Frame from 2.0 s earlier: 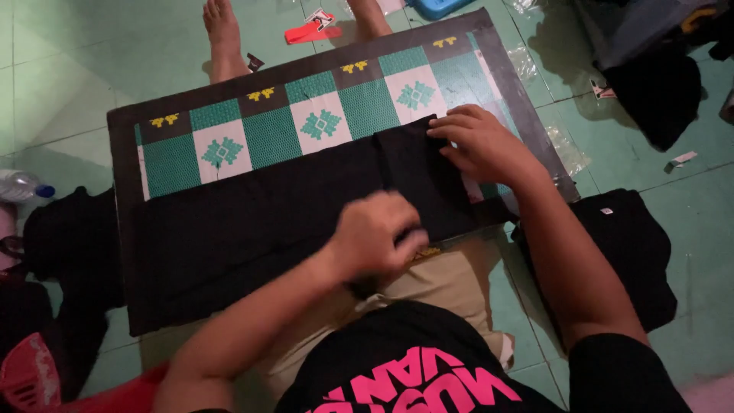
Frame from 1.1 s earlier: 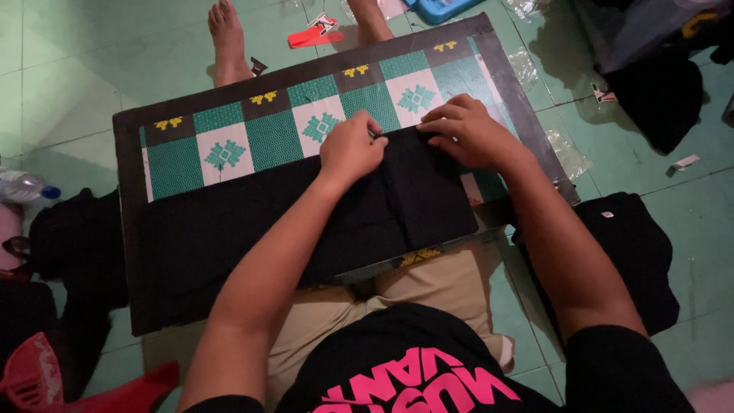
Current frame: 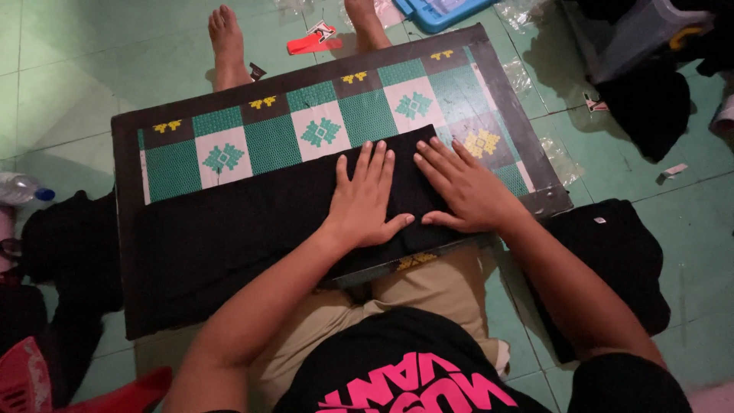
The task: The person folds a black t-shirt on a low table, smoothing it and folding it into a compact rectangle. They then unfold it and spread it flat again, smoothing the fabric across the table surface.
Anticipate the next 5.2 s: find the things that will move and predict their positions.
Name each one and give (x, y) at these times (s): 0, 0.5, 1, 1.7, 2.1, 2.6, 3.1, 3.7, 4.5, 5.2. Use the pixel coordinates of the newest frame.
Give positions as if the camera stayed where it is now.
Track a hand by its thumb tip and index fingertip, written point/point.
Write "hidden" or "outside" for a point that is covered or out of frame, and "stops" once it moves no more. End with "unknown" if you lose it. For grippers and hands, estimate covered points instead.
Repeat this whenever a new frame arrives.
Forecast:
black t-shirt: (298, 232) (298, 232) (298, 232) (298, 232) (298, 232) (298, 232) (300, 230) (302, 228) (275, 240) (228, 251)
left hand: (412, 221)/(390, 154) (403, 213)/(377, 155) (369, 220)/(342, 169) (413, 241)/(389, 156) (420, 252)/(394, 165) (453, 229)/(468, 215) (475, 226)/(484, 227) (455, 232)/(475, 226) (424, 238)/(436, 242) (279, 287)/(295, 293)
right hand: (419, 224)/(413, 156) (408, 232)/(403, 164) (395, 235)/(386, 179) (439, 177)/(427, 135) (457, 243)/(437, 156) (467, 156)/(453, 141) (444, 142)/(426, 150) (446, 145)/(423, 150) (411, 131)/(400, 129) (277, 135)/(278, 133)

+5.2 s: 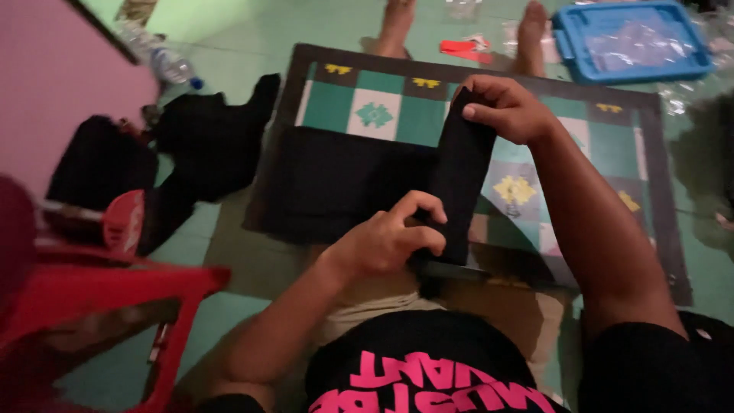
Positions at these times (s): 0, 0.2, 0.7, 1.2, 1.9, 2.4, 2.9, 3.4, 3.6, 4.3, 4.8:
black t-shirt: (378, 190) (369, 187) (358, 191) (349, 190) (347, 190) (343, 189) (345, 188) (353, 187) (353, 190) (346, 188) (344, 189)
left hand: (420, 240)/(438, 250) (364, 235)/(381, 241) (273, 220)/(283, 229) (280, 221)/(250, 208) (309, 224)/(285, 218) (299, 231)/(258, 206) (279, 222)/(264, 204) (304, 164)/(290, 130) (315, 156)/(291, 123) (299, 155)/(274, 145) (297, 152)/(275, 143)
right hand: (465, 112)/(461, 111) (403, 107)/(406, 108) (308, 125)/(318, 128) (311, 136)/(290, 116) (317, 127)/(292, 124) (313, 126)/(287, 122) (318, 129)/(297, 121) (431, 146)/(438, 133) (420, 146)/(420, 135) (397, 194)/(406, 154) (401, 184)/(433, 143)

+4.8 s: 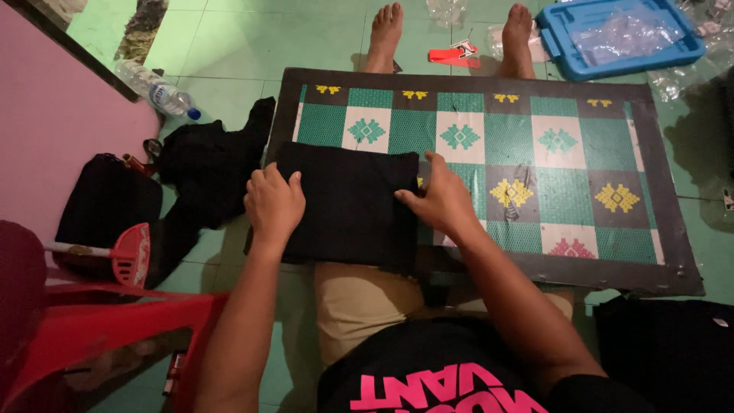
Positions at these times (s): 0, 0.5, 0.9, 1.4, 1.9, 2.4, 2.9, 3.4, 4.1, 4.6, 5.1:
black t-shirt: (344, 206) (346, 205) (346, 205) (458, 179) (464, 184) (464, 184) (464, 184) (462, 182) (461, 179) (469, 182) (469, 182)
left hand: (296, 175)/(273, 167) (295, 174)/(277, 164) (296, 175)/(278, 163) (401, 151)/(385, 141) (449, 176)/(428, 127) (447, 203)/(430, 140) (412, 207)/(403, 165) (386, 223)/(394, 215) (385, 225)/(395, 216) (442, 175)/(430, 122) (458, 189)/(440, 133)
right hand: (398, 197)/(427, 154) (393, 216)/(403, 166) (394, 216)/(406, 157) (509, 195)/(524, 131) (473, 209)/(498, 139) (463, 218)/(490, 141) (460, 184)/(478, 141) (403, 130)/(402, 119) (412, 113)/(421, 108) (499, 203)/(511, 133) (498, 221)/(520, 143)

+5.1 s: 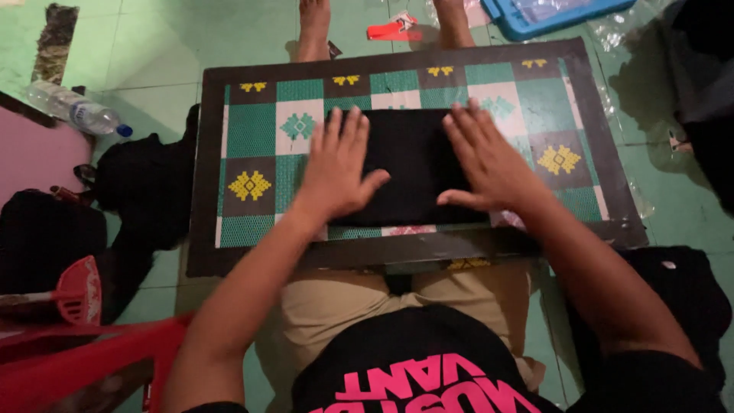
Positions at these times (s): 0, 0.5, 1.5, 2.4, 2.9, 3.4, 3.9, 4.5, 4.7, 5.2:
left hand: (391, 177)/(364, 121) (399, 198)/(372, 141) (402, 168)/(373, 109) (390, 194)/(364, 143) (335, 137)/(341, 116) (408, 166)/(402, 120) (421, 176)/(404, 128) (393, 192)/(370, 138) (374, 209)/(366, 175) (361, 230)/(354, 202)
right hand: (435, 205)/(446, 120) (429, 229)/(428, 153) (409, 174)/(422, 119) (416, 217)/(431, 139) (341, 280)/(313, 220) (413, 162)/(417, 117) (415, 169)/(428, 112) (422, 213)/(427, 143) (446, 224)/(443, 170) (482, 227)/(468, 227)

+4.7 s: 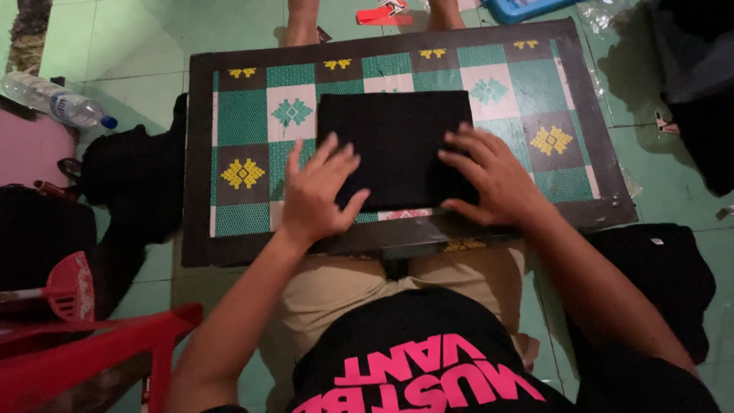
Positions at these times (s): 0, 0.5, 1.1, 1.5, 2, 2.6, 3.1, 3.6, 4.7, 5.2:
black t-shirt: (396, 151) (396, 151) (399, 146) (398, 144) (421, 184) (391, 154) stops
left hand: (370, 194)/(361, 161) (358, 216)/(350, 188) (393, 211)/(375, 169) (333, 196)/(352, 170) (340, 195)/(333, 175) (332, 105)/(323, 103) (384, 161)/(356, 106) (407, 168)/(385, 101) (467, 252)/(464, 187) (434, 236)/(430, 208)
right hand: (442, 207)/(438, 153) (477, 210)/(464, 211) (469, 171)/(464, 166) (475, 172)/(467, 164) (521, 164)/(520, 152) (442, 94)/(442, 88) (397, 183)/(404, 111) (418, 147)/(427, 92) (467, 147)/(452, 111) (430, 115)/(429, 82)

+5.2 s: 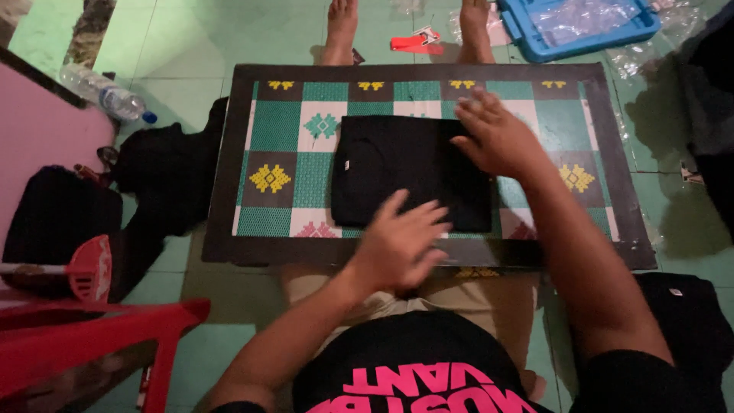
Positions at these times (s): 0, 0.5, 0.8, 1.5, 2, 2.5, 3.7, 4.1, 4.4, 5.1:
left hand: (447, 257)/(446, 229) (361, 249)/(354, 229) (328, 221)/(315, 215) (340, 220)/(329, 222) (341, 218)/(326, 219) (341, 151)/(344, 124) (398, 187)/(379, 140) (414, 194)/(402, 129) (414, 201)/(400, 129) (421, 197)/(398, 135)
right hand: (453, 140)/(455, 109) (364, 130)/(352, 115) (349, 119)/(346, 103) (342, 122)/(338, 114) (351, 111)/(362, 106) (383, 146)/(377, 120) (424, 201)/(437, 143) (426, 187)/(437, 128) (430, 188)/(447, 127) (436, 197)/(455, 129)

